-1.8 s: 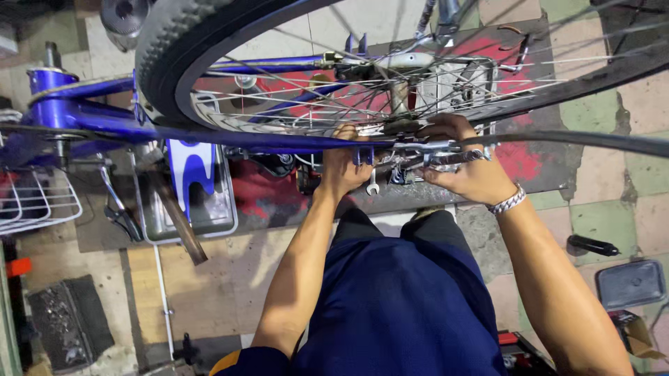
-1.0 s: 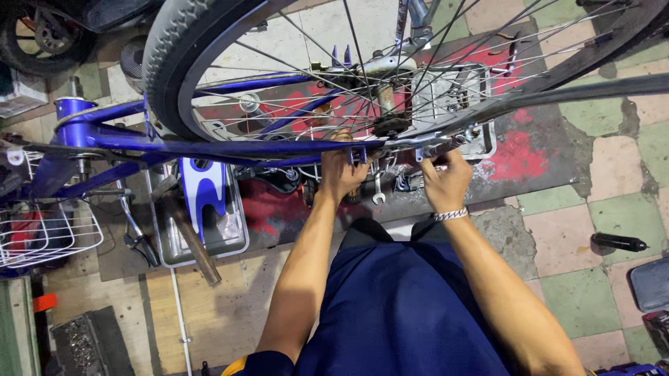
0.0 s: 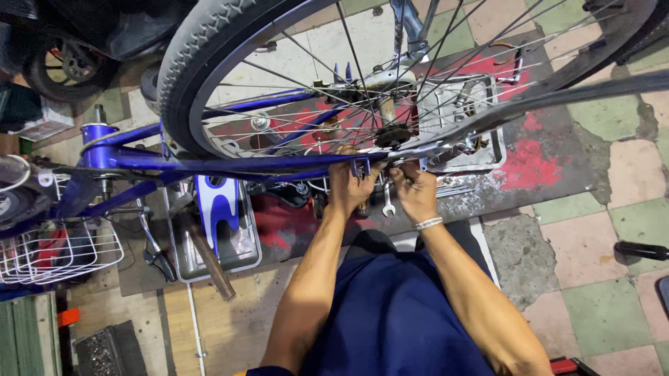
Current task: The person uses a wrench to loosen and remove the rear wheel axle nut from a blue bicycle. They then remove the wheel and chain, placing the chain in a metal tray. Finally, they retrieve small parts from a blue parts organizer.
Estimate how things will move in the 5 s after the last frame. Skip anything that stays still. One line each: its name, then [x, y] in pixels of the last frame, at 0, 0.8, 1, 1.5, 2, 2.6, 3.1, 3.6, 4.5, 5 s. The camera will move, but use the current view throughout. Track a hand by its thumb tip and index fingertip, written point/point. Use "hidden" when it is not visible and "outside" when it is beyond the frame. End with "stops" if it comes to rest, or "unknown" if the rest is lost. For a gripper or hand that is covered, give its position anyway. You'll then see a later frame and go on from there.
left hand: [385, 165]/[365, 160] [380, 168]/[366, 161] [381, 169]/[364, 162] [384, 167]/[366, 162] [393, 167]/[370, 160] [388, 168]/[365, 162] [392, 167]/[365, 161] [391, 169]/[363, 158] [395, 181]/[386, 175] [404, 172]/[391, 169]
right hand: [396, 169]/[399, 179] [392, 171]/[401, 141] [394, 165]/[400, 142] [405, 166]/[397, 143] [405, 167]/[397, 143] [414, 164]/[402, 142] [412, 164]/[404, 140] [410, 162]/[404, 140] [409, 161]/[408, 141] [405, 159]/[398, 141]

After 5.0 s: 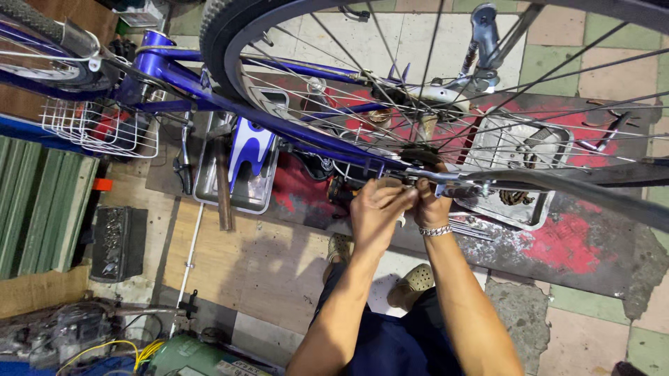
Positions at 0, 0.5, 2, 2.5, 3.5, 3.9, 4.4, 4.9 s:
left hand: [410, 192]/[401, 183] [410, 183]/[409, 181] [410, 194]/[407, 193] [411, 187]/[419, 190] [416, 193]/[400, 152] [410, 192]/[399, 157] stops
right hand: [422, 179]/[425, 159] [417, 183]/[429, 160] [424, 184]/[418, 168] [426, 184]/[425, 157] [424, 182]/[423, 171] [426, 180]/[431, 165] [431, 211]/[444, 206] [432, 186]/[463, 168]

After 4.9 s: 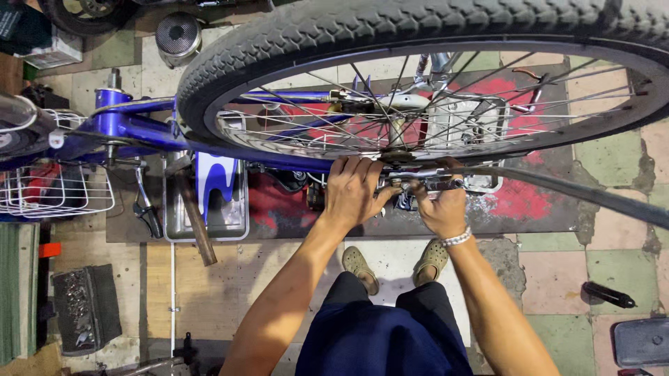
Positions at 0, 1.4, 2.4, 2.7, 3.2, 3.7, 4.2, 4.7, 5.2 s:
left hand: [394, 192]/[380, 165] [397, 191]/[381, 163] [394, 190]/[389, 179] [389, 196]/[399, 186] [393, 201]/[403, 189] [376, 212]/[375, 200] [386, 185]/[407, 183] [404, 200]/[394, 193] [428, 188]/[373, 158]
right hand: [414, 181]/[438, 159] [382, 181]/[384, 159] [405, 163]/[382, 155] [399, 167]/[385, 155] [386, 168]/[391, 157] [391, 167]/[411, 161] [395, 191]/[404, 180] [390, 190]/[397, 179] [386, 187]/[394, 173]

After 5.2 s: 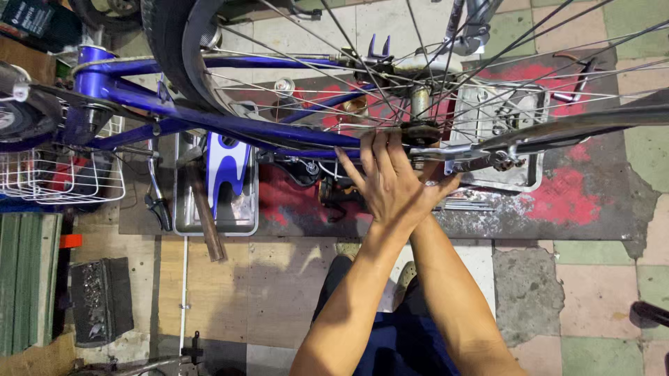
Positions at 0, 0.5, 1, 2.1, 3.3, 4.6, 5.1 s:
left hand: [461, 167]/[395, 128] [423, 196]/[392, 181] [415, 168]/[430, 170] [294, 116]/[312, 128] [374, 168]/[356, 146] [390, 155]/[383, 149] [395, 166]/[384, 146]
right hand: [408, 174]/[418, 160] [387, 163]/[407, 149] [424, 182]/[419, 165] [461, 156]/[463, 159] [442, 131]/[459, 154] [432, 161]/[429, 137] [439, 162]/[437, 141]

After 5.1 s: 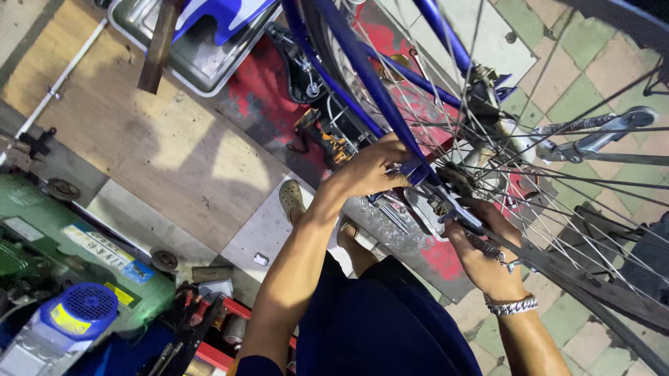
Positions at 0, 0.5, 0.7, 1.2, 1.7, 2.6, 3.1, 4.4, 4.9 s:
small rusty axle nut: hidden hidden hidden hidden hidden [641, 292] outside outside outside
small dark metal bolt: hidden hidden hidden hidden hidden [647, 286] outside hidden hidden
left hand: [409, 186]/[416, 165] [404, 177]/[405, 161] [403, 177]/[405, 160] [413, 178]/[412, 158] [407, 236]/[403, 238] [623, 287]/[633, 287] outside outside [658, 179]/[660, 176]
right hand: [451, 224]/[462, 206] [452, 227]/[460, 204] [453, 226]/[459, 203] [457, 228]/[461, 209] [505, 313]/[532, 272] [664, 293]/[648, 278] outside outside outside/[667, 167]

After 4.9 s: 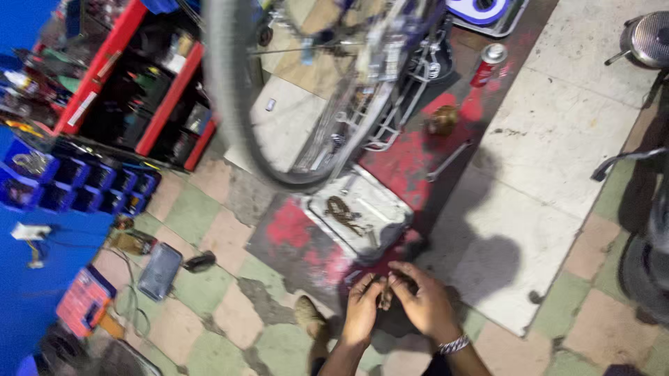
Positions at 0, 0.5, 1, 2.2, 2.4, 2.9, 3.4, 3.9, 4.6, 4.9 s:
small rusty axle nut: [384, 296] [164, 267] [172, 140] hidden hidden hidden hidden hidden hidden hidden
small dark metal bolt: hidden [205, 248] [190, 134] hidden hidden hidden hidden hidden [261, 190] [254, 188]
left hand: [382, 280]/[386, 284] [162, 253]/[167, 256] [172, 125]/[177, 127] [320, 51]/[310, 63] [321, 48]/[311, 56] [313, 36]/[310, 52] [304, 77]/[294, 82] [273, 179]/[260, 193] [321, 176]/[327, 171] [343, 203]/[352, 199]
right hand: [392, 279]/[393, 267] [195, 252]/[202, 242] [183, 133]/[191, 131] [288, 31]/[298, 36] [290, 31]/[304, 40] [290, 27]/[302, 36] [253, 58]/[270, 84] [241, 182]/[258, 193] [265, 186]/[268, 188] [252, 185]/[259, 186]

